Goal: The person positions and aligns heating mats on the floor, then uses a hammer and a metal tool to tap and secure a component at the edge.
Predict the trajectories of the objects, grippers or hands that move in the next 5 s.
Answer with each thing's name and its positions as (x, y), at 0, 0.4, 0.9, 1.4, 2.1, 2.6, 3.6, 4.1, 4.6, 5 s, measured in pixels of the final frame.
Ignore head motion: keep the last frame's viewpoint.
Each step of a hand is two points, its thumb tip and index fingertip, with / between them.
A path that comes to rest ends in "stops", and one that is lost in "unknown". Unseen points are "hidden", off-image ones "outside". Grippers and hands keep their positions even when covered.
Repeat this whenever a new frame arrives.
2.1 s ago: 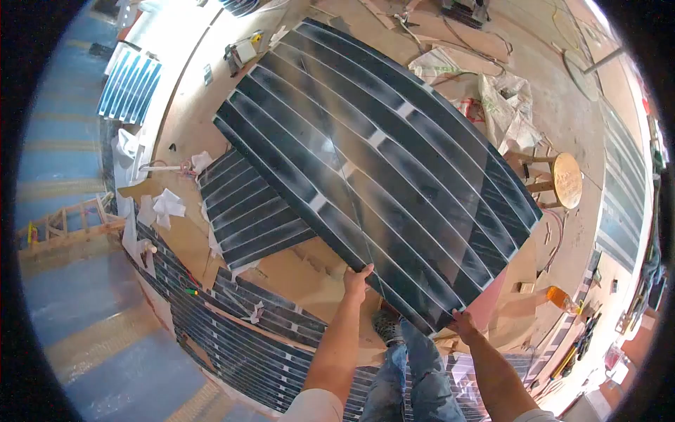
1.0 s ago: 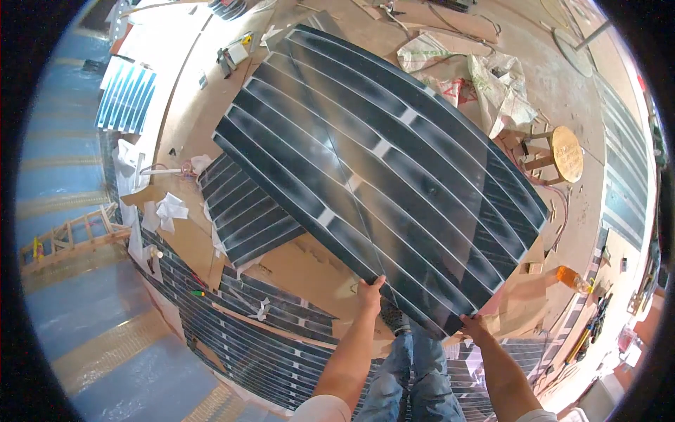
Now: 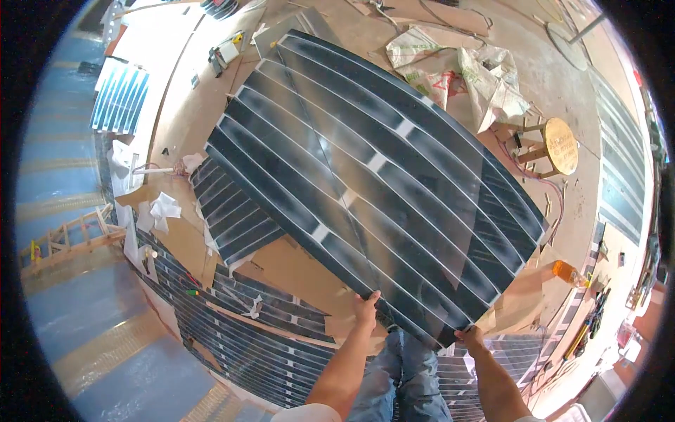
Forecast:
triangular dark striped floor panel: (293, 198) (295, 202) (295, 206) (303, 208) (283, 203) (268, 186) (164, 179) (125, 171) (190, 165) (244, 196)
large striped panel offcut with red-brown back: (416, 187) (418, 193) (417, 196) (437, 197) (484, 167) (477, 136) stops
left hand: (378, 292)/(371, 291) (381, 298)/(373, 294) (382, 325)/(376, 319) (375, 345)/(370, 339) (343, 338)/(346, 336) (246, 309)/(259, 310) (136, 263)/(138, 252) (91, 276)/(99, 257) (101, 280)/(118, 283) (66, 312)/(90, 312)
right hand: (457, 332)/(460, 328) (457, 338)/(461, 331) (461, 340)/(462, 338) (486, 320)/(475, 318) (582, 258)/(568, 255) (540, 261)/(534, 263) (601, 198)/(594, 205) (449, 41)/(456, 54) (340, 0)/(348, 2) (323, 24)/(329, 25)

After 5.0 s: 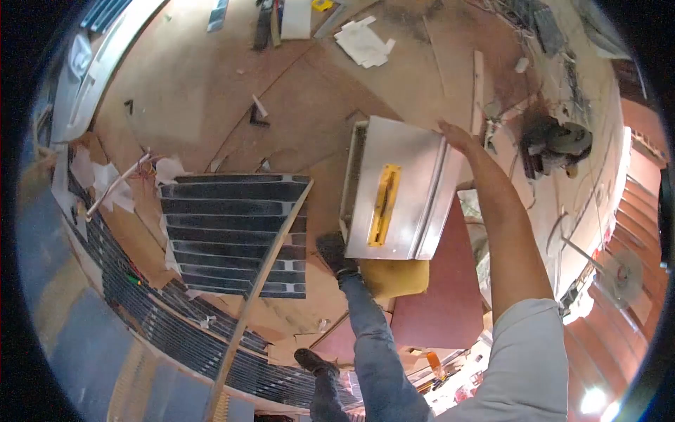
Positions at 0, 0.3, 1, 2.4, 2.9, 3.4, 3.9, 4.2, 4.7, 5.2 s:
triangular dark striped floor panel: (251, 295) (243, 312) outside (92, 398) (61, 356) (55, 336) (68, 316) (77, 291) (90, 263) (93, 262)
left hand: outside outside outside (163, 407)/(169, 407) (144, 388)/(151, 386) (112, 371)/(118, 367) (100, 367)/(104, 363) (98, 337)/(100, 332) (102, 286)/(104, 281) (105, 284)/(107, 279)
right hand: (436, 127)/(436, 123) (438, 131)/(443, 134) (378, 292)/(377, 285) unknown

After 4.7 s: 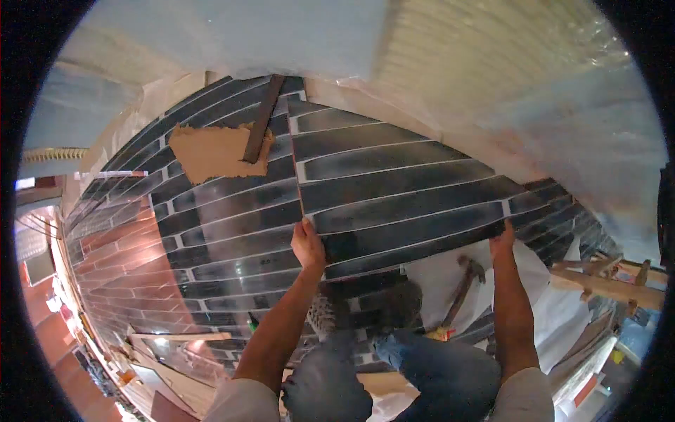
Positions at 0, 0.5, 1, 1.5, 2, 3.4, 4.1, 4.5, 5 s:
triangular dark striped floor panel: (380, 185) (378, 162) (375, 165) (374, 168) (384, 167) (375, 165) (375, 158) (383, 168) (393, 169)
left hand: (305, 219)/(309, 224) (308, 189)/(313, 196) (311, 183)/(313, 189) (309, 188)/(303, 193) (322, 212)/(314, 193) (314, 219)/(313, 197) (316, 225)/(306, 196) unknown
right hand: (507, 217)/(502, 211) (495, 195)/(491, 193) (491, 187)/(488, 182) (489, 186)/(488, 185) (498, 186)/(495, 193) (485, 178)/(481, 189) (468, 173)/(467, 190) (467, 176)/(484, 170) (468, 194)/(485, 184)

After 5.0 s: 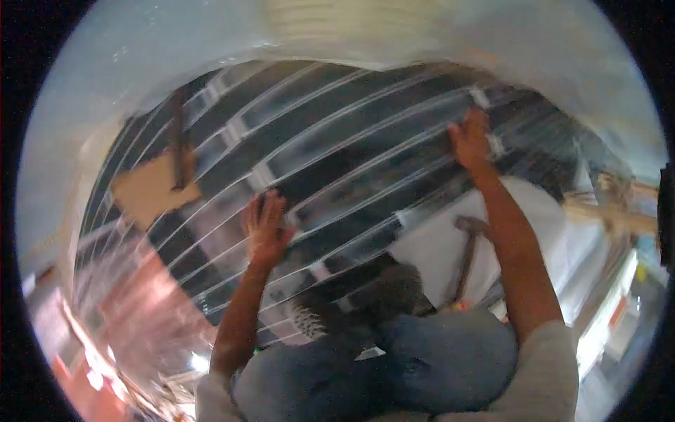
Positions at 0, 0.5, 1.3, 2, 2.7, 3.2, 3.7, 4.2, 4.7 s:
triangular dark striped floor panel: (343, 127) (326, 123) (322, 130) (316, 134) (313, 139) (311, 134) (322, 131) (330, 124) (339, 130)
claw hammer with wooden handle: (465, 262) (465, 262) (465, 262) (465, 262) (465, 262) (465, 262) (465, 262) (461, 255) (496, 252)
white foam sheet: (469, 237) (469, 237) (469, 237) (469, 237) (469, 237) (469, 237) (469, 237) (469, 237) (522, 221)
left hand: (289, 228)/(280, 200) (289, 229)/(277, 205) (216, 108)/(204, 95) (221, 112)/(203, 98) (247, 179)/(238, 155) (238, 179)/(233, 157) (238, 178)/(233, 157) (238, 175)/(230, 155) (219, 210)/(217, 190)
right hand: (452, 126)/(470, 108) (447, 111)/(464, 96) (379, 58)/(375, 42) (365, 73)/(365, 53) (342, 176)/(313, 157) (298, 206)/(274, 181) (331, 212)/(322, 188) (440, 251)/(460, 232) (486, 243)/(498, 225)

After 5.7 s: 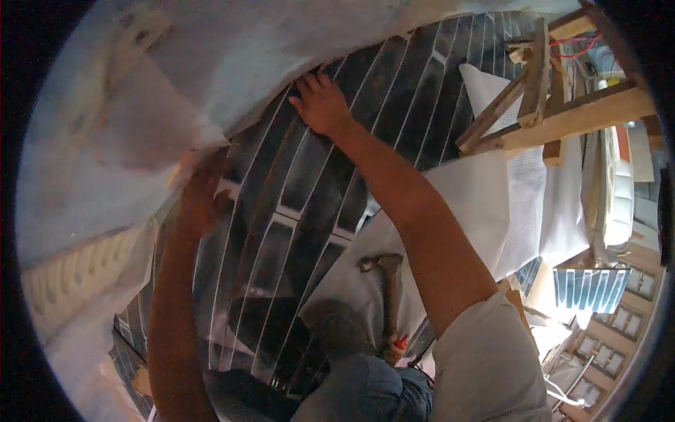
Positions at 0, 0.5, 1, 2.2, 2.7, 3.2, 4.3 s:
triangular dark striped floor panel: (216, 237) (224, 221) (191, 249) (204, 264) (209, 274) (202, 280) (213, 315)
left hand: (227, 190)/(226, 161) (239, 171)/(222, 146) (249, 168)/(225, 143) (221, 368)/(221, 364) (226, 360)/(226, 358) (219, 359)/(225, 359) (210, 399)/(220, 395)
right hand: (297, 100)/(302, 79) (298, 97)/(307, 77) (302, 95)/(308, 78) (312, 112)/(315, 92) (315, 104)/(313, 86) (315, 119)/(315, 118) (279, 214)/(277, 208)

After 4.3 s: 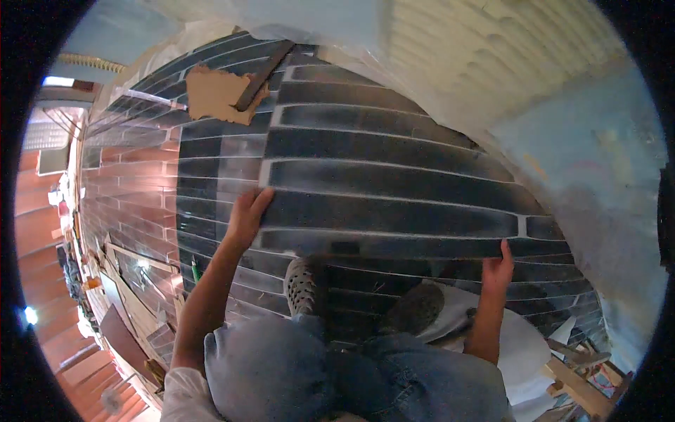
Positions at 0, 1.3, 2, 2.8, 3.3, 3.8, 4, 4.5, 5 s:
triangular dark striped floor panel: (374, 179) (348, 229) (425, 187) (375, 129) (367, 116) (366, 116) (351, 132) (371, 112) (388, 106)
left hand: (270, 191)/(272, 200) (217, 241)/(226, 247) (163, 77)/(181, 72) (202, 44)/(227, 27) (228, 36)/(244, 33) (269, 18)/(288, 37) (266, 21)/(284, 41) (268, 219)/(269, 211) (261, 255)/(267, 253)
right hand: (506, 241)/(503, 236) (453, 288)/(448, 278) (518, 267)/(502, 259) (522, 247)/(526, 240) (526, 248)/(528, 247) (525, 244)/(531, 236) (496, 211)/(503, 196) (458, 170)/(477, 159) (461, 173)/(482, 168)

